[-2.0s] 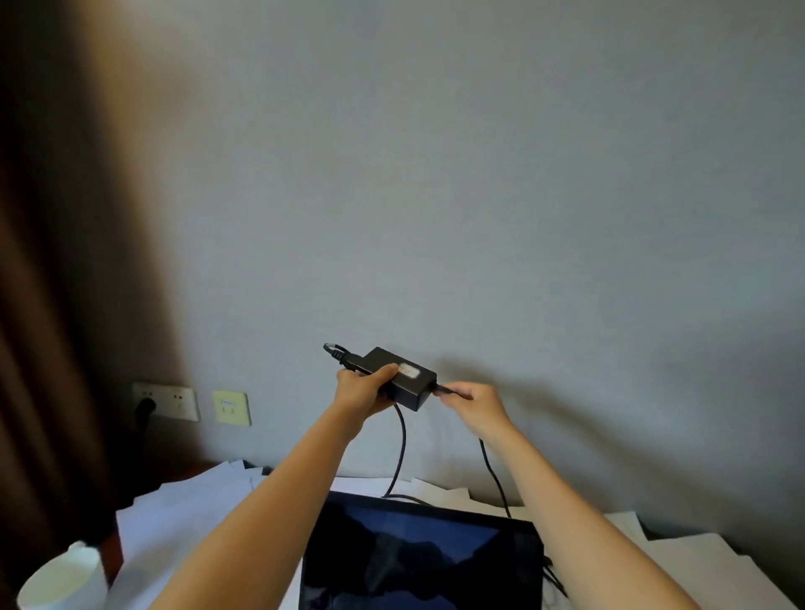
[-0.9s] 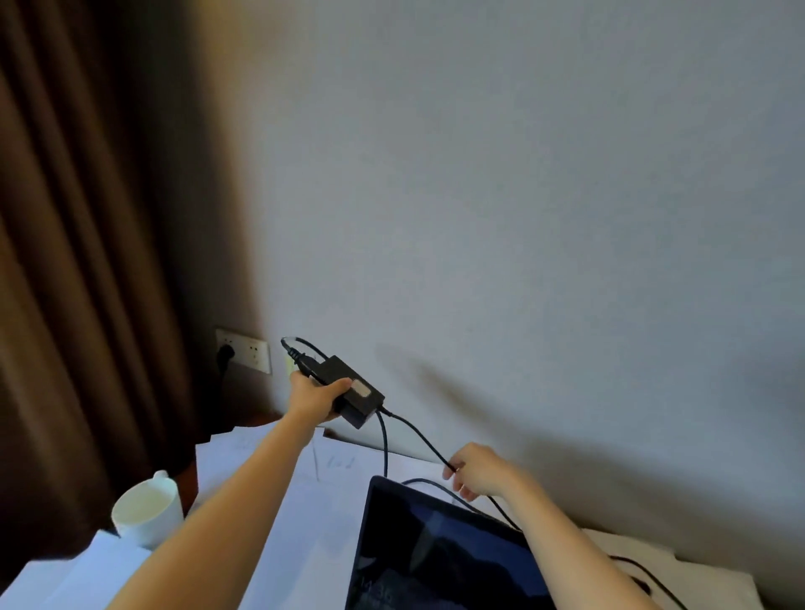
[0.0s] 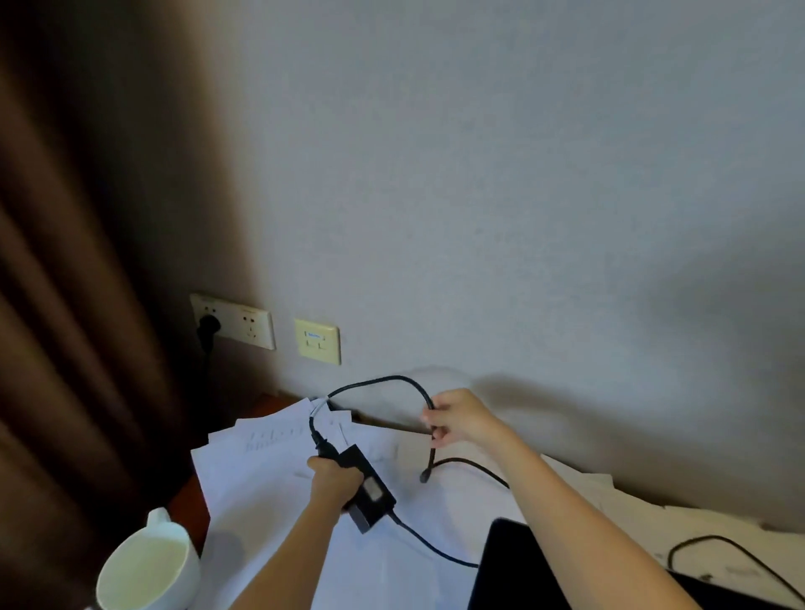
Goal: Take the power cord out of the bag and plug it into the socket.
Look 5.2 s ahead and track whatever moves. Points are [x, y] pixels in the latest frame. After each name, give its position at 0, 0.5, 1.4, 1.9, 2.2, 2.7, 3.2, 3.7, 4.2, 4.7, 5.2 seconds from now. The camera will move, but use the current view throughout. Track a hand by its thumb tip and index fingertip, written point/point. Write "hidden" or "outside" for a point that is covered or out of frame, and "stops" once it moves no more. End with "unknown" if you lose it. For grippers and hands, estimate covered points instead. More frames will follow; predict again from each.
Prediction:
black power adapter with cord: [365, 488] [362, 509] [333, 525] [319, 528] [302, 533] [316, 543] [318, 553] [285, 534] [282, 525] [277, 515] [267, 496]
left hand: [356, 480]/[330, 468] [350, 495]/[316, 482] [279, 358]/[296, 364] [257, 374]/[274, 406] [332, 393]/[320, 370] [367, 411]/[366, 389] [252, 363]/[272, 362] [285, 327]/[295, 340] [291, 392]/[294, 400] [229, 373]/[228, 385] [231, 352]/[244, 360]
right hand: [422, 420]/[426, 423] [390, 390]/[380, 383] [401, 473]/[411, 456] [350, 378]/[347, 393] [291, 351]/[292, 354] [364, 334]/[339, 340] [340, 366]/[332, 354] [267, 486]/[250, 464] [248, 425]/[244, 427] [306, 365]/[280, 370] [230, 367]/[223, 378]

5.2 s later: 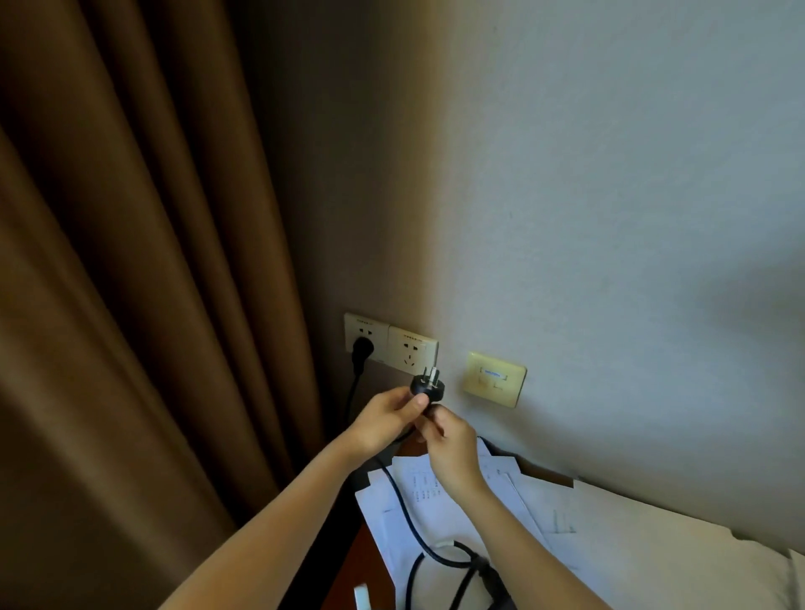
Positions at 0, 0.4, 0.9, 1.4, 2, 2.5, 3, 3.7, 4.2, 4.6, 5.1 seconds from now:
black power adapter with cord: [497, 594] [479, 567] [482, 568] [441, 548] [442, 553] [434, 549] [425, 535] [414, 520] [411, 519] [467, 556] outside
left hand: [425, 397]/[430, 404] [409, 394]/[416, 383] [414, 394]/[421, 385] [403, 378]/[394, 377] [399, 378]/[397, 381] [398, 376]/[402, 384] [400, 371]/[403, 381] [400, 365]/[403, 380] [405, 360]/[405, 374] [406, 381]/[401, 377] [519, 503]/[510, 502]
right hand: [419, 413]/[415, 426] [411, 400]/[408, 412] [411, 405]/[407, 409] [396, 393]/[388, 400] [394, 389]/[385, 389] [395, 388]/[382, 395] [397, 389]/[384, 399] [401, 378]/[391, 391] [395, 376]/[384, 388] [426, 403]/[428, 408] [544, 523]/[536, 529]

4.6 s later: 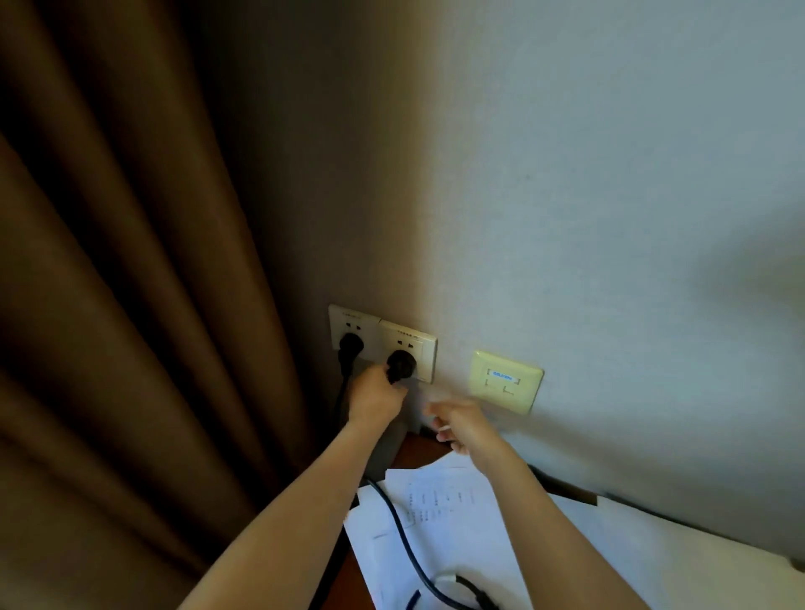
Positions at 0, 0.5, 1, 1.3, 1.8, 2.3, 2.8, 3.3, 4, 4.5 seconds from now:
black power adapter with cord: [475, 599] outside outside outside outside [498, 524] [515, 543] [490, 518] [472, 484] [514, 457]
left hand: [403, 384]/[397, 379] [541, 546]/[529, 542] outside outside [637, 569]/[639, 602] [537, 437]/[542, 443] [556, 424]/[572, 442] [509, 388]/[523, 414] [477, 368]/[491, 400] [436, 381]/[466, 395]
right hand: [426, 410]/[428, 417] [572, 566]/[561, 575] outside outside [647, 561]/[643, 545] outside/[741, 589] [602, 396]/[587, 420] [593, 458]/[595, 458] [546, 567]/[551, 587] [485, 523]/[511, 452]

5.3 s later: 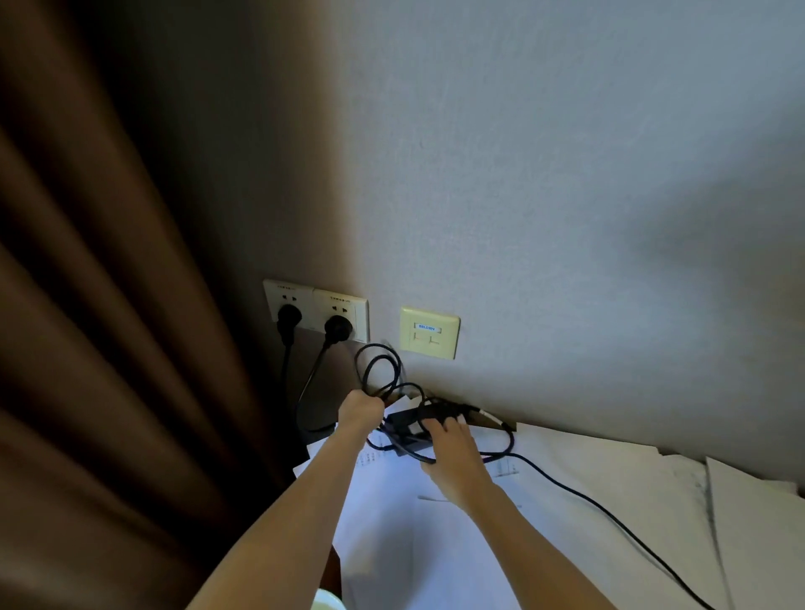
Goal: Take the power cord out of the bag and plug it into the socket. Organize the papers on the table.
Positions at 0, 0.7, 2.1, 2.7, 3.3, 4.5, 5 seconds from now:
black power adapter with cord: [416, 426] [394, 415] [375, 419] [388, 421] stops
left hand: [369, 405]/[374, 410] [375, 406]/[372, 360] [448, 442]/[453, 431] [454, 479]/[462, 436] outside/[472, 579] outside outside
right hand: [418, 448]/[420, 410] [396, 490]/[415, 426] [537, 482]/[528, 457] [533, 510]/[530, 464] outside/[507, 557] outside outside

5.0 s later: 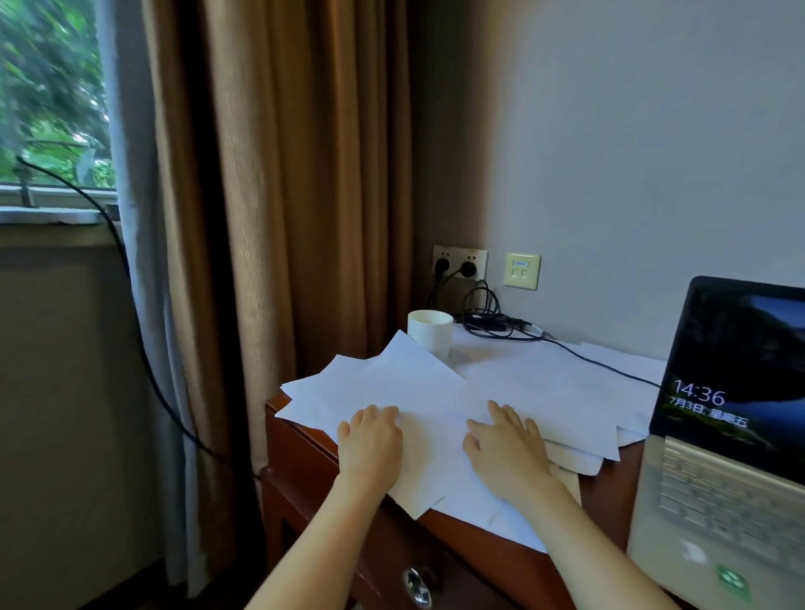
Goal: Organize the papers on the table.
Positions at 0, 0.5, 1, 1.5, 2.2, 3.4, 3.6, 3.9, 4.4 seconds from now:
stack of blank white sheets: [453, 409] [420, 415] [399, 405] [403, 409] [400, 409] [434, 400] [438, 395] [461, 396] [467, 340]
left hand: [388, 413]/[392, 402] [372, 421]/[351, 392] [352, 407]/[307, 387] [358, 402]/[319, 380] [321, 400]/[322, 406] [394, 407]/[404, 385] [421, 401]/[421, 389] [393, 417]/[393, 386] [403, 405]/[391, 375]
right hand: [470, 428]/[465, 421] [483, 414]/[458, 373] [442, 441]/[431, 424] [468, 439]/[460, 441] [482, 425]/[470, 421] [446, 419]/[440, 424] [430, 406]/[413, 405] [442, 405]/[424, 408] [474, 395]/[487, 402]

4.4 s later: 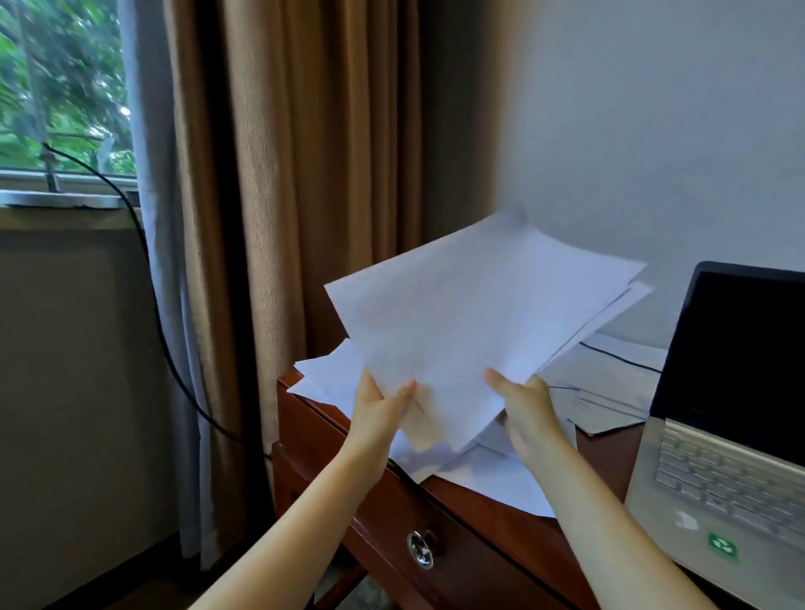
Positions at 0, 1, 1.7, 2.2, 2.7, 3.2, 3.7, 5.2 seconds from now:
stack of blank white sheets: [472, 321] [479, 295] [473, 300] [470, 298] [373, 337] [352, 363] [362, 369] [406, 439]
white sheet with handwriting: hidden hidden hidden hidden [487, 413] [487, 413] [476, 414] [382, 436]
left hand: [409, 379]/[398, 351] [416, 295]/[408, 292] [400, 304]/[406, 307] [415, 334]/[412, 327] [327, 374]/[335, 371] [315, 410]/[319, 408] [325, 415]/[325, 414] [324, 372]/[358, 400]
right hand: [477, 372]/[491, 380] [537, 319]/[558, 301] [536, 337]/[531, 338] [515, 378]/[516, 354] [511, 470]/[471, 397] [516, 447]/[490, 394] [497, 442]/[502, 404] [477, 418]/[476, 439]

